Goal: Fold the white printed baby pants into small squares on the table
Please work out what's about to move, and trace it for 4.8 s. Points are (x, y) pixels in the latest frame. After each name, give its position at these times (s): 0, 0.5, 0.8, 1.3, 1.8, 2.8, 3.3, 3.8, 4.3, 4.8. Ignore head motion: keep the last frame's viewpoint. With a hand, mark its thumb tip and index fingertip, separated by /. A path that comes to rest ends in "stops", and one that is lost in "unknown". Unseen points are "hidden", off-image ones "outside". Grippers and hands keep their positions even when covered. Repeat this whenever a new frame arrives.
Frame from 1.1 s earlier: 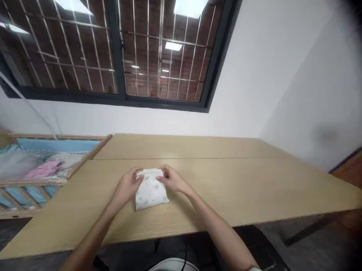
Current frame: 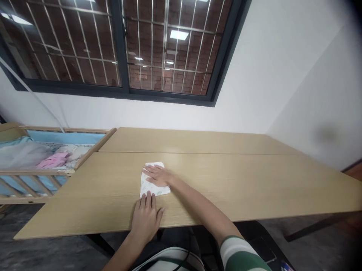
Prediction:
white printed baby pants: (154, 181) (154, 181) (155, 177) (155, 170) (155, 169) (155, 168) (149, 165) (158, 170) (157, 168) (156, 171)
left hand: (160, 206)/(154, 194) (146, 197)/(149, 196) (146, 187)/(147, 189) (148, 170)/(147, 173) (146, 169)/(141, 161) (156, 178)/(153, 168) (146, 165)/(146, 165) (152, 175)/(150, 169) (161, 188)/(161, 186) (161, 186)/(162, 180)
right hand: (147, 179)/(142, 171) (155, 169)/(152, 164) (164, 203)/(158, 183) (163, 166)/(163, 168) (164, 162)/(167, 155) (161, 168)/(165, 158) (155, 174)/(163, 156) (164, 167)/(167, 162) (153, 175)/(147, 173) (157, 166)/(156, 158)

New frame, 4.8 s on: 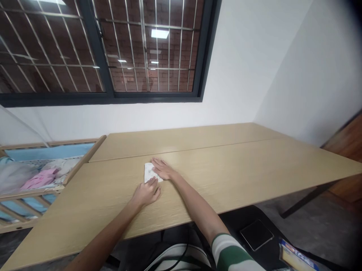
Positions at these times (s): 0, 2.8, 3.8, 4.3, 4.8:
white printed baby pants: (152, 173) (137, 199) (154, 188) stops
left hand: (159, 187)/(159, 182) (98, 172)/(95, 170) (149, 168)/(145, 162) (194, 228)/(185, 220) (187, 216)/(186, 218)
right hand: (152, 168)/(150, 160) (160, 163)/(158, 161) (167, 163)/(166, 160) (168, 161)/(170, 157) unknown

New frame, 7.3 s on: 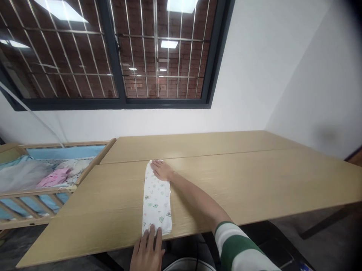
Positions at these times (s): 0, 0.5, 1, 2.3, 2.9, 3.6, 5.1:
white printed baby pants: (157, 199) (159, 199) (162, 204) (160, 191) (159, 194) (160, 191) (162, 186)
left hand: (155, 243)/(159, 230) (146, 241)/(155, 237) (148, 223)/(149, 219) (170, 225)/(162, 218) (161, 218)/(162, 209) (150, 202)/(153, 204) (164, 193)/(158, 180)
right hand: (154, 172)/(150, 166) (170, 244)/(161, 222) (172, 219)/(171, 218) (148, 215)/(140, 206) (152, 183)/(149, 173) (173, 206)/(165, 195) (165, 190)/(162, 177)

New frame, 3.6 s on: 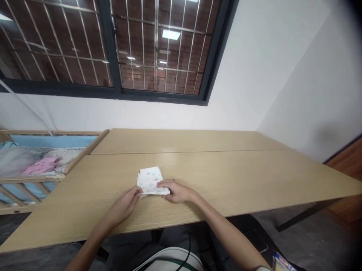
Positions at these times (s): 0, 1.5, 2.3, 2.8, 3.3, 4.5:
white printed baby pants: (151, 182) (153, 178) (155, 178) (155, 176) (152, 175) (149, 180)
left hand: (140, 192)/(143, 195) (155, 184)/(150, 172) (154, 186)/(152, 174) (149, 180)/(153, 175) (145, 176)/(143, 172) (159, 202)/(153, 189)
right hand: (163, 197)/(156, 186) (156, 181)/(154, 170) (160, 187)/(157, 173) (163, 183)/(158, 172) (156, 166)/(160, 156) (149, 178)/(145, 170)

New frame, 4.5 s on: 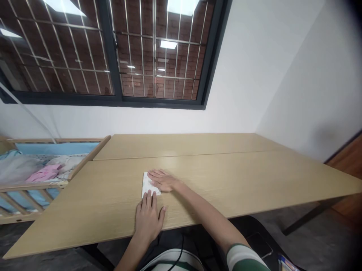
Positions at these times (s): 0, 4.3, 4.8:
white printed baby pants: (150, 184) (133, 207) (157, 193)
left hand: (160, 206)/(155, 193) (96, 192)/(97, 188) (139, 164)/(140, 163)
right hand: (151, 182)/(146, 174) (164, 180)/(161, 178) (174, 162)/(172, 160)

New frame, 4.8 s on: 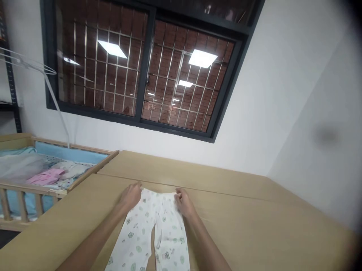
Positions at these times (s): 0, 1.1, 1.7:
white printed baby pants: (152, 230) (154, 224) (156, 221)
left hand: (141, 188)/(142, 186) (150, 198)/(146, 190) (151, 193)/(148, 186)
right hand: (178, 195)/(175, 191) (172, 197)/(168, 192) (173, 192)/(168, 188)

